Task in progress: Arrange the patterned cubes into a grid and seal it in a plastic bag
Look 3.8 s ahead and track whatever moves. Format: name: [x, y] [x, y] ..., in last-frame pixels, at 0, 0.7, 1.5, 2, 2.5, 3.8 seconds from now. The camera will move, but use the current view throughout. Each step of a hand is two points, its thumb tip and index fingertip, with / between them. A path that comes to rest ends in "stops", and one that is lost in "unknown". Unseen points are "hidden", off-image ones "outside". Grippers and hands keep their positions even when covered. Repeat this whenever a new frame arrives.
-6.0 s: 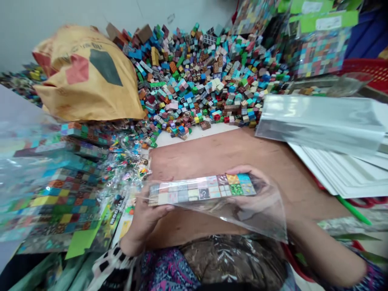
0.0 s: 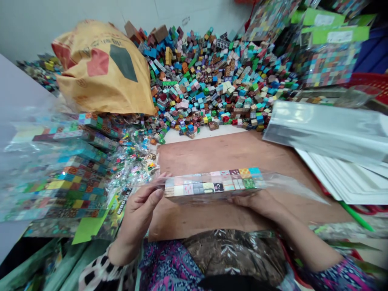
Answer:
clear plastic bag: [230, 185] [222, 185] [212, 180] [223, 178] stops
left hand: [162, 189]/[166, 180] [184, 193]/[174, 176] [182, 197]/[177, 182] [188, 200]/[185, 185] [189, 199]/[188, 191] [190, 196]/[181, 177]

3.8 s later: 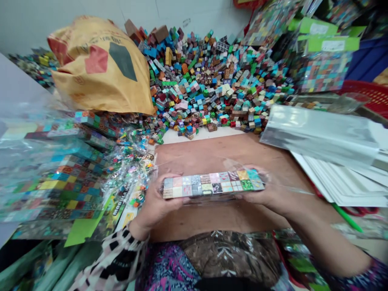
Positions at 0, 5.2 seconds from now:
right hand: [236, 197]/[235, 178] [237, 202]/[229, 193]

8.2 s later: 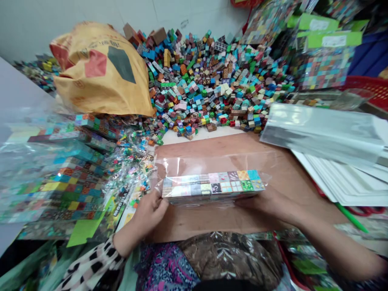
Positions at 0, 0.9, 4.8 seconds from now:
grid of patterned cubes: [213, 186] [218, 187] [200, 183]
clear plastic bag: [215, 176] [220, 177] [200, 174]
left hand: [164, 199]/[166, 203] [165, 204]/[160, 211] [171, 196]/[166, 204]
right hand: [237, 201]/[227, 191] [236, 201]/[231, 192] [250, 195]/[238, 194]

